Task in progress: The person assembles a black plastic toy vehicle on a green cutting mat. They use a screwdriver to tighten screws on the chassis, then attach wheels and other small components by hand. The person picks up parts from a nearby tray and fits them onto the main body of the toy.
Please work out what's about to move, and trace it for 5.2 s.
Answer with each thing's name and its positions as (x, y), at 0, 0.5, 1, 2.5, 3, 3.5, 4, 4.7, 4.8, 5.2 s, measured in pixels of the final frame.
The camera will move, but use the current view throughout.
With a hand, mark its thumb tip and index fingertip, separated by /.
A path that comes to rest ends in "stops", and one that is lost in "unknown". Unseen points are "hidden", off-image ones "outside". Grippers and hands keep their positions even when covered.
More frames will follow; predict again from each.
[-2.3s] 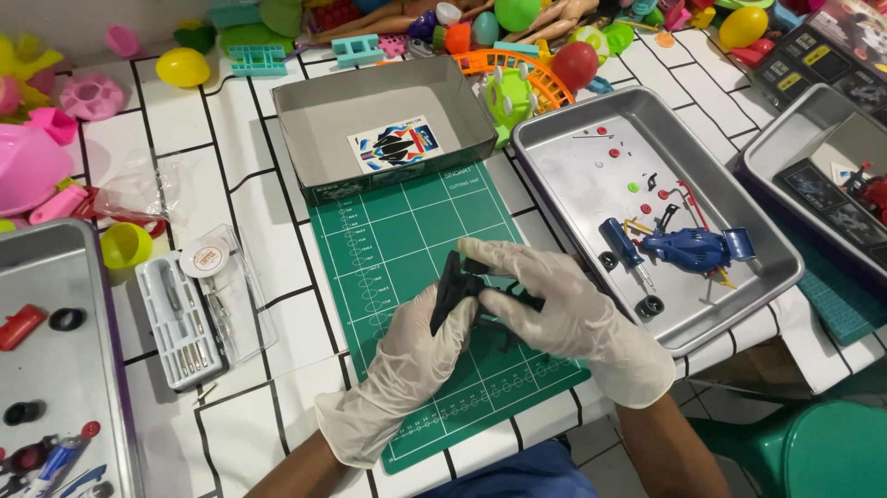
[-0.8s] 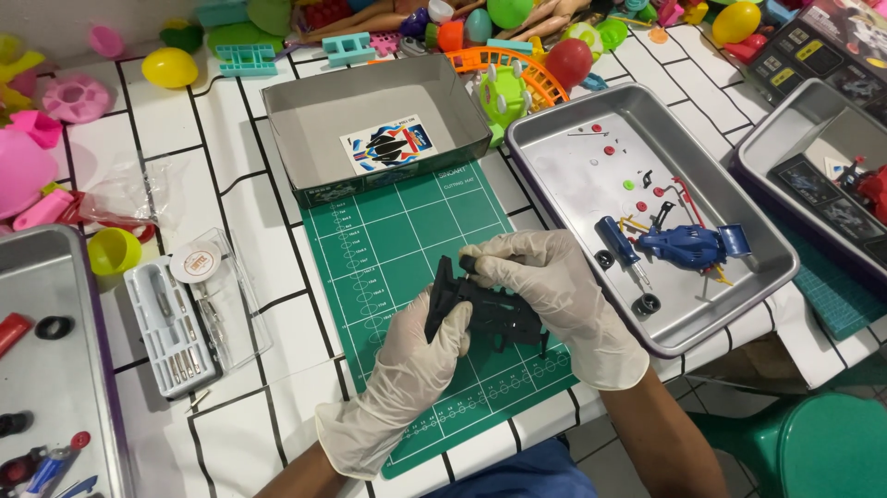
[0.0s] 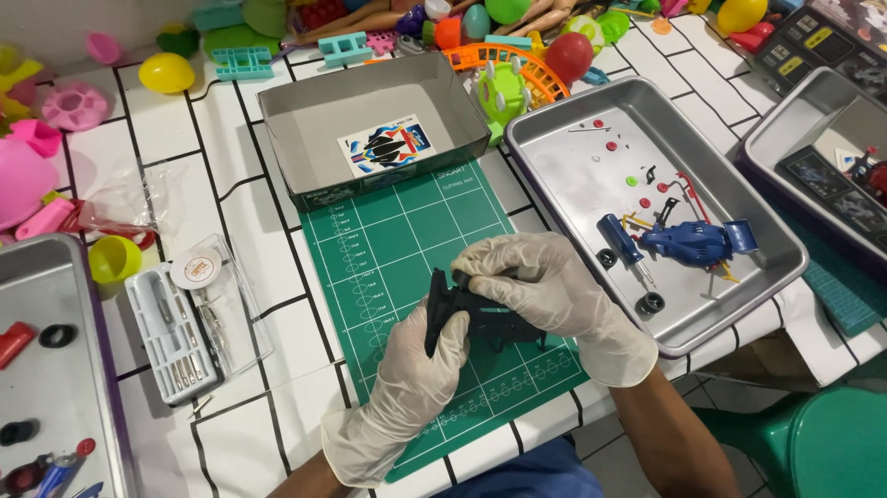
small black toy wheel: (460, 277) (463, 280) (472, 271) (471, 265) (467, 273) (466, 274) (460, 275) (469, 268) (473, 263) (477, 264)
left hand: (464, 317)/(468, 297) (464, 317)/(469, 300) (467, 311)/(472, 303) (464, 313)/(464, 290) (465, 316)/(464, 287) (464, 315)/(470, 306) (460, 312)/(467, 302) (478, 355)/(472, 304) (479, 350)/(467, 307) (477, 345)/(464, 262)
right hand: (470, 287)/(465, 278) (474, 289)/(470, 288) (481, 279)/(466, 250) (482, 264)/(465, 253) (475, 278)/(463, 264) (477, 280)/(466, 266) (467, 283)/(459, 273) (475, 276)/(466, 266) (479, 274)/(472, 264) (479, 272)/(476, 254)

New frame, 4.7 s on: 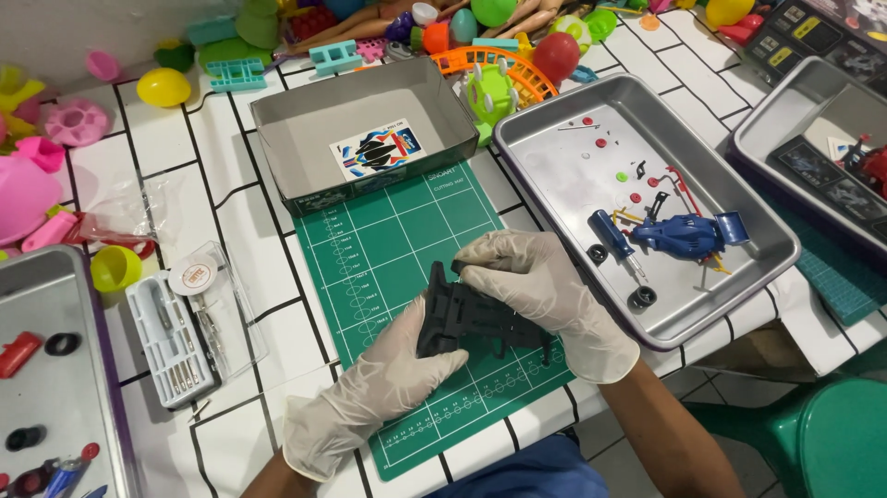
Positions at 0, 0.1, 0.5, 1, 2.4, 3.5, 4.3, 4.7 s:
black toy car chassis: (481, 315) (482, 313) (484, 312) (489, 312) (494, 320) (442, 296) (440, 301) (438, 302)
left hand: (469, 352)/(465, 303) (471, 347)/(460, 306) (470, 344)/(455, 262) (475, 342)/(466, 286) (482, 348)/(470, 292) (440, 305)/(420, 255) (437, 306)/(430, 302) (439, 299)/(425, 311)
right hand: (465, 275)/(456, 266) (469, 273)/(462, 263) (471, 272)/(467, 254) (476, 273)/(475, 265) (476, 279)/(482, 278) (423, 341)/(424, 252) (428, 340)/(411, 264) (418, 345)/(414, 266)

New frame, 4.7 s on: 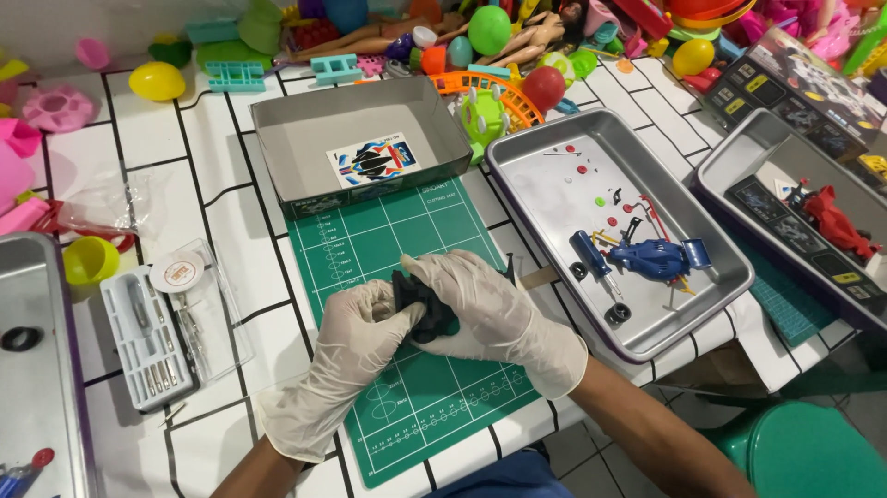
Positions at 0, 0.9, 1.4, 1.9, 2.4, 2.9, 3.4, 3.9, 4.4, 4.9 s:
black toy car chassis: (428, 307) (442, 286) (439, 273) (451, 309) (442, 306) (453, 318) (448, 340) (443, 337) stops
small curved black plastic clip: (632, 227) (632, 227) (632, 227) (632, 227) (632, 227) (632, 227) (632, 227) (626, 219) (624, 210) (621, 201)
left hand: (430, 304)/(416, 316) (423, 294)/(414, 286) (420, 297)/(417, 280) (468, 391)/(449, 300) (433, 350)/(445, 327) (430, 342)/(446, 320) (449, 354)/(442, 337) (426, 329)/(421, 320) (419, 302)/(411, 285) (414, 301)/(412, 299)
right hand: (408, 348)/(408, 270) (456, 343)/(473, 224) (563, 331)/(577, 282) (704, 290)/(692, 260) (664, 302)/(648, 276) (643, 264)/(639, 249) (678, 268)/(679, 248) (645, 234)/(629, 207) (627, 219)/(620, 212) (619, 224)/(613, 182)

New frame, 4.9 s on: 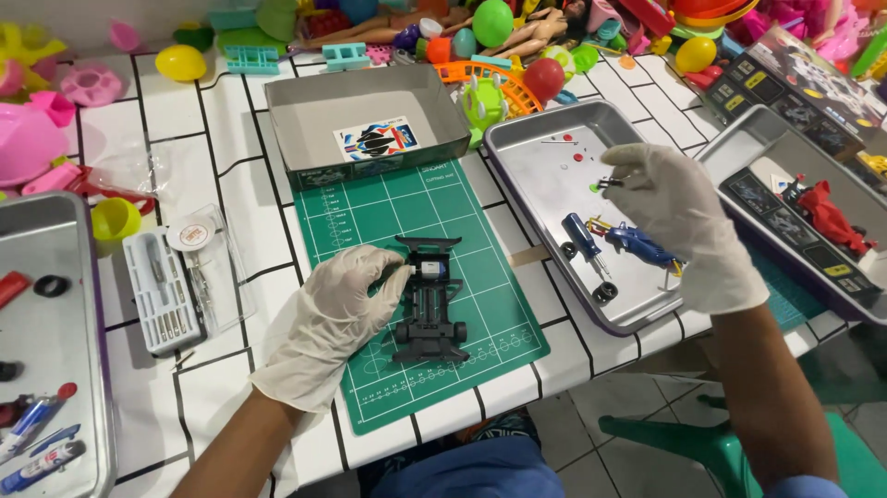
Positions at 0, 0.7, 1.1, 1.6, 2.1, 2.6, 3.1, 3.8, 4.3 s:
small curved black plastic clip: (608, 183) (428, 294) (426, 296) (437, 294) (434, 296) (431, 294) hidden hidden hidden
left hand: (405, 267)/(403, 265) (402, 281)/(397, 284) (403, 280)/(394, 286) (407, 281)/(398, 284) (419, 304)/(422, 292) (415, 303)/(419, 298) (412, 305)/(418, 300) (426, 302)/(410, 304) (422, 308)/(413, 301)
right hand: (603, 202)/(599, 163) (424, 304)/(424, 289) (426, 297)/(424, 293) (447, 300)/(444, 298) (456, 293)/(447, 298) (454, 306)/(438, 282) (449, 306)/(437, 286) (463, 293)/(446, 283) (462, 305)/(452, 274)

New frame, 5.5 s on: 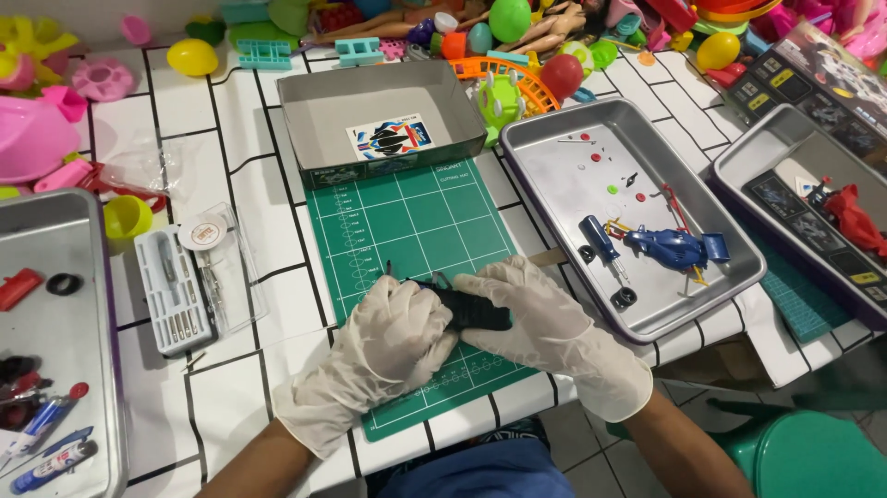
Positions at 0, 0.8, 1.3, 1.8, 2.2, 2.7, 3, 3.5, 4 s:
black toy car chassis: (450, 307) (445, 311) (444, 313) (441, 309) (441, 309) (444, 291) (441, 279) (432, 271) (426, 270)
left hand: (445, 325)/(434, 326) (442, 348)/(431, 277) (446, 343)/(421, 291) (442, 311)/(415, 291) (440, 312)/(426, 284) (449, 326)/(410, 289) (447, 311)/(407, 275) (435, 297)/(400, 269) (424, 295)/(398, 265)
right hand: (467, 338)/(453, 282) (457, 336)/(459, 299) (455, 343)/(458, 316) (463, 316)/(458, 301) (469, 329)/(456, 317) (464, 302)/(471, 284) (455, 300)/(469, 275) (449, 293)/(455, 278) (449, 275)/(454, 268)

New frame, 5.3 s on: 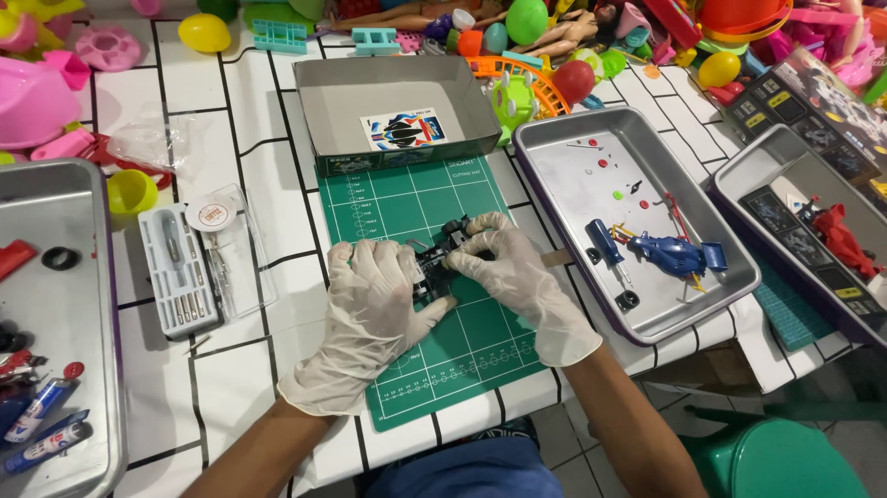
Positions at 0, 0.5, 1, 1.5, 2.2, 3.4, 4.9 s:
left hand: (452, 292)/(406, 262) (447, 304)/(407, 262) (452, 300)/(405, 266) (450, 302)/(405, 266) (448, 299)/(404, 269) (453, 294)/(404, 266) (457, 298)/(416, 246)
right hand: (445, 263)/(453, 264) (447, 255)/(453, 261) (448, 256)/(452, 256) (447, 258)/(447, 252) (444, 251)/(445, 253) (454, 276)/(450, 252) (491, 280)/(453, 273)

